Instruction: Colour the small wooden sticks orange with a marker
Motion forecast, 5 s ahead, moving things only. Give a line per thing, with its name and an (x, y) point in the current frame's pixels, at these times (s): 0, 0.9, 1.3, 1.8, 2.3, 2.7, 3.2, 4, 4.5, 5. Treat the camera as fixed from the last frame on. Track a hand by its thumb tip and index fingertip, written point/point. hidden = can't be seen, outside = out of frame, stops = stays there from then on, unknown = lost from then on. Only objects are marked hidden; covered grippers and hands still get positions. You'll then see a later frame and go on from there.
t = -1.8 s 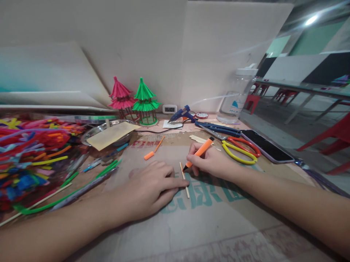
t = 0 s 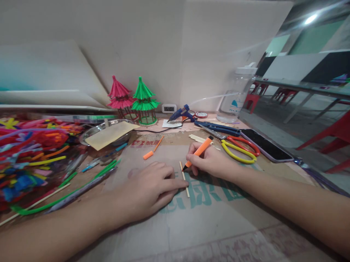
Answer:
right hand: (185, 158)/(191, 159) (186, 159)/(191, 160) (186, 154)/(192, 157) (186, 159)/(192, 161) (186, 161)/(192, 162) (183, 162)/(190, 164) (186, 158)/(192, 160) (185, 161)/(192, 161) (185, 163)/(192, 163) (184, 166)/(193, 167)

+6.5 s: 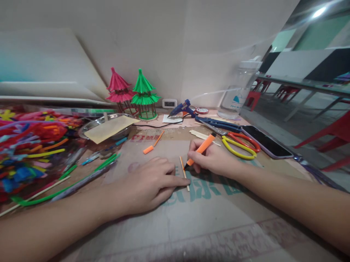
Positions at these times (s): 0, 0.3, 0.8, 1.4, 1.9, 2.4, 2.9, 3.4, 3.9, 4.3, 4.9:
orange highlighter marker: (200, 150) (200, 154) (199, 144) (199, 144) (199, 143) (199, 147) (199, 149) (200, 149) (200, 143) stops
right hand: (186, 155)/(193, 158) (186, 162)/(194, 164) (186, 146)/(192, 151) (185, 146)/(191, 151) (186, 145)/(191, 150) (186, 151)/(192, 154) (186, 155)/(193, 157) (186, 154)/(193, 157) (186, 145)/(193, 150) stops

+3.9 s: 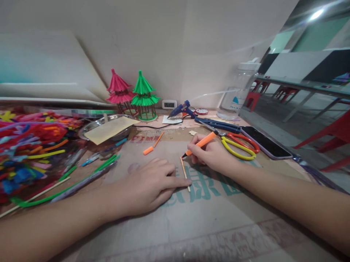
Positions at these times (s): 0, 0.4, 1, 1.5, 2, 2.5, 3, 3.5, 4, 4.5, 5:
right hand: (186, 145)/(193, 150) (185, 146)/(191, 150) (186, 148)/(192, 152) (186, 152)/(192, 155) (185, 146)/(191, 150) (186, 148)/(192, 152) (185, 150)/(191, 154) (186, 150)/(192, 154) (186, 152)/(193, 155) (187, 149)/(193, 153) (188, 155)/(194, 157)

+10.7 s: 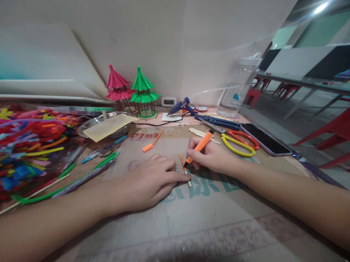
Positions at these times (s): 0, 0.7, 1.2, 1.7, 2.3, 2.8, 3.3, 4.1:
left hand: (175, 182)/(190, 182) (175, 181)/(187, 183) (175, 181)/(188, 183) (176, 181)/(186, 184) (176, 182)/(187, 183) (176, 182)/(187, 184) (175, 181)/(187, 183) (175, 172)/(184, 163)

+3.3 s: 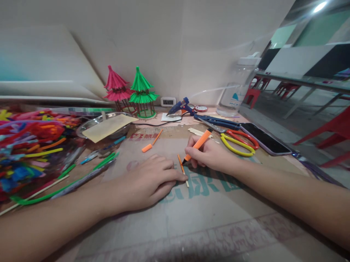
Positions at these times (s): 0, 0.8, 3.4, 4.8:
orange highlighter marker: (197, 146) (199, 145) hidden (193, 151)
small wooden stick: (183, 171) (183, 171) (176, 183) (176, 175)
left hand: (175, 181)/(186, 183) (174, 172)/(183, 163) (173, 177)/(180, 172) (171, 165)/(172, 167)

